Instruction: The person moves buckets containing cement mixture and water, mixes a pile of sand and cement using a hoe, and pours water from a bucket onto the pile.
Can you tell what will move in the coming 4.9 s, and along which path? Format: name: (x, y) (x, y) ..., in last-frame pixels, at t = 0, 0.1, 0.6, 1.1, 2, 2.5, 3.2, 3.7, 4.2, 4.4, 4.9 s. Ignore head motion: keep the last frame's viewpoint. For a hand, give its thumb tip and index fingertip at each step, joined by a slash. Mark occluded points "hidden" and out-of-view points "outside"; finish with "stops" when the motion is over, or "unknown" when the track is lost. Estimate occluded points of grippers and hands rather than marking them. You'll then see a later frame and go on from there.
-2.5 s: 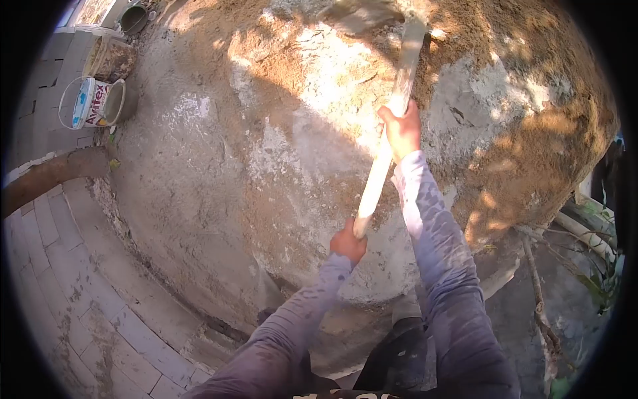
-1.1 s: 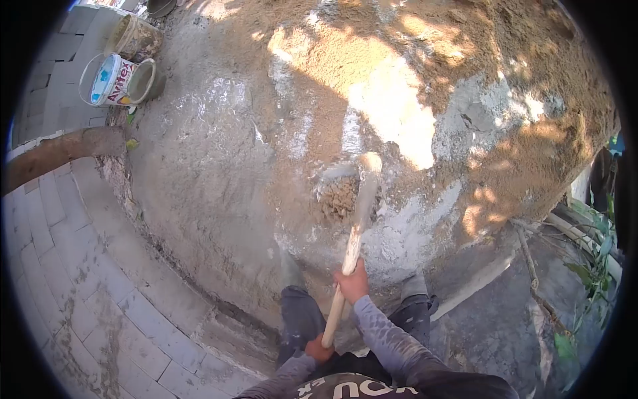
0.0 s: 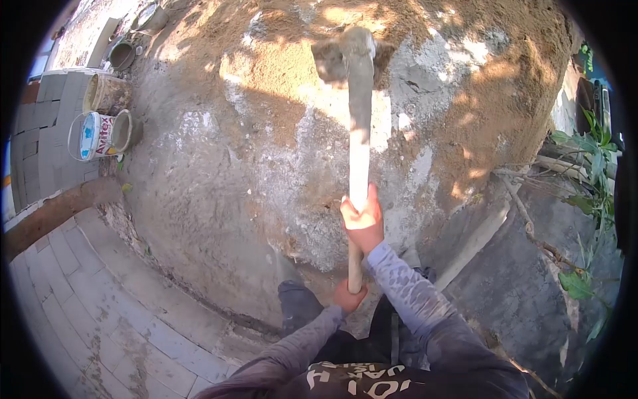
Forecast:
hoe with wooden handle: (359, 150) (370, 104) (350, 220) (418, 94) (455, 95) (388, 204) (473, 122) (382, 261) (447, 102) (387, 120) (344, 276)
left hand: (368, 285)/(359, 281) (376, 216)/(369, 216) (345, 327)/(339, 324) (400, 197)/(395, 193) (419, 201)/(411, 197) (381, 294)/(376, 294) (451, 199)/(445, 195) (328, 344)/(322, 333) (395, 188)/(390, 178) (368, 198)/(361, 189) (313, 367)/(307, 355)
right hand: (346, 196)/(358, 189) (360, 121)/(373, 116) (340, 235)/(355, 228) (410, 95)/(420, 94) (446, 105)/(455, 104) (381, 211)/(392, 207) (468, 118)/(473, 118) (365, 268)/(371, 267) (434, 98)/(440, 100) (382, 116)/(384, 119) (323, 295)/(335, 284)

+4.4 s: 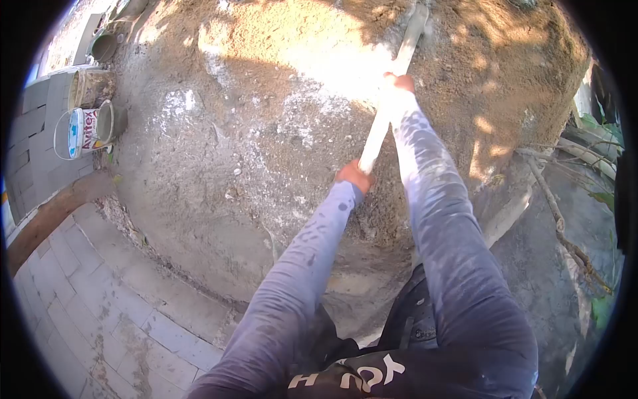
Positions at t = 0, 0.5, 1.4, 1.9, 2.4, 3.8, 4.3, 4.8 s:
hoe with wooden handle: (396, 80) (340, 283) (312, 229) (192, 93) (252, 216) hidden (320, 305) (357, 290)
left hand: (373, 181)/(363, 168) (306, 378)/(299, 364) (315, 355)/(311, 343) (244, 155)/(242, 152) (299, 320)/(297, 313) unknown
right hand: (389, 74)/(391, 78) (309, 313)/(325, 299) (284, 265)/(297, 252) (190, 99)/(200, 86) (253, 223)/(266, 209) unknown

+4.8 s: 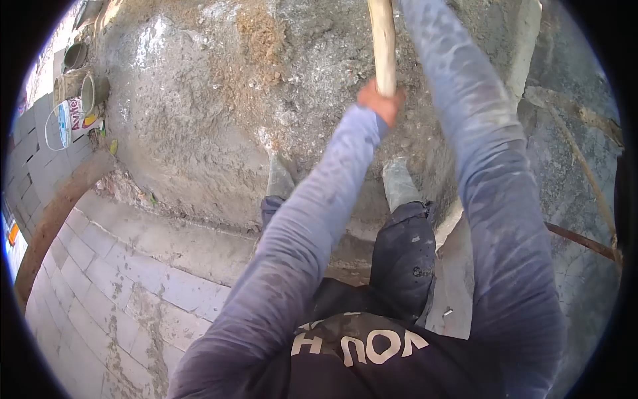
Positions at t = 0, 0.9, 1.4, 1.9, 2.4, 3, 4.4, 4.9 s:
hoe with wooden handle: (382, 25) (352, 22) (321, 147) (379, 13) (353, 184) (396, 145) (353, 25) (363, 196)
left hand: (405, 96)/(391, 94) (338, 132)/(329, 122) (264, 275)/(257, 269) (391, 122)/(383, 115) (334, 307)/(327, 294) (412, 258)/(405, 258) (339, 127)/(329, 121) (322, 385)/(322, 358)
right hand: outside (345, 1)/(342, 14) (273, 168)/(281, 164) (369, 6)/(372, 13) (334, 194)/(346, 184) (394, 149)/(405, 145) (338, 11)/(341, 17) (348, 155)/(349, 161)

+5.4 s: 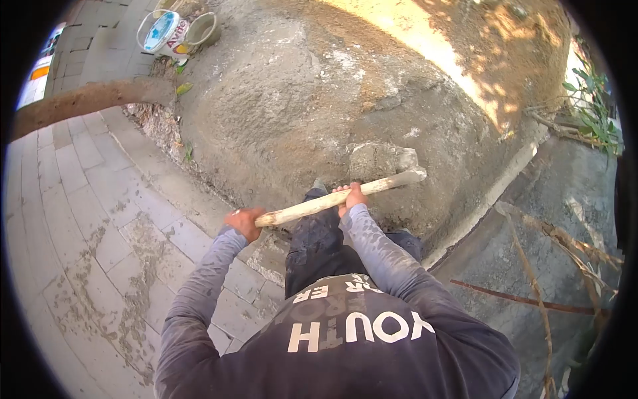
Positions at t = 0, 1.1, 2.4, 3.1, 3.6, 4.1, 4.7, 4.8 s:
hoe with wooden handle: (349, 195) (394, 117) hidden outside stops
white and blue Avitex bucket: (167, 36) (167, 36) (167, 36) (167, 36) (169, 35) (164, 39) (140, 7) outside
left hand: (262, 227)/(264, 217) (216, 194)/(216, 195) (187, 6)/(189, 14) (186, 28)/(193, 31) outside outside outside outside
right hand: (351, 183)/(350, 186) (387, 170)/(402, 164) outside outside (150, 23)/(153, 28) (141, 35)/(143, 29) outside outside

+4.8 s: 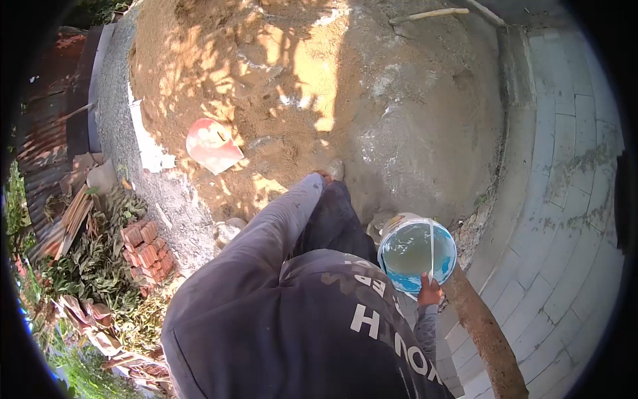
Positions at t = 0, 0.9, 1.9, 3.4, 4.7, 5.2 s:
white and blue Avitex bucket: (417, 254) (325, 68) (374, 30) outside (451, 78) (314, 145)
left hand: (332, 178)/(328, 178) (282, 106)/(293, 109) (327, 13)/(330, 34) outside outside outside
right hand: (425, 273)/(425, 278) (343, 5)/(339, 4) outside outside (479, 57)/(473, 67) (349, 82)/(341, 98)

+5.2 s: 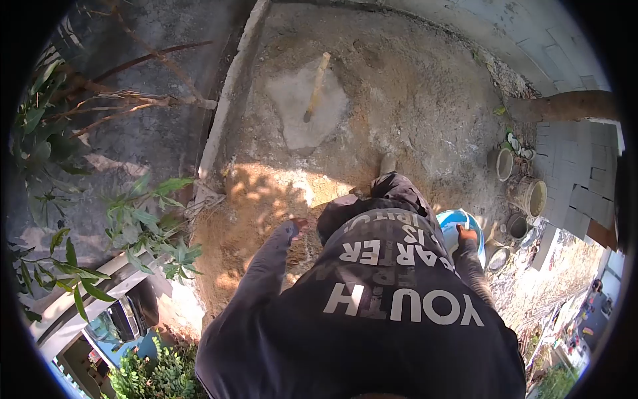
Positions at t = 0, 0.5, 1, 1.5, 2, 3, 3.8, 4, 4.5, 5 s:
white and blue Avitex bucket: (461, 235) (435, 271) (458, 245) (486, 247) (536, 199) (542, 163) stops
left hand: (308, 222)/(309, 222) (360, 200)/(356, 197) (477, 165)/(485, 161) (530, 179)/(538, 190) (573, 196)/(573, 197) (582, 247)/(585, 221) (565, 268)/(557, 246) (554, 280)/(558, 253) unknown
right hand: (457, 226)/(466, 233) (472, 283)/(472, 289) (485, 263)/(479, 266) (543, 256)/(537, 256) (581, 213)/(577, 215) (551, 194)/(550, 189) (574, 232)/(574, 218) unknown

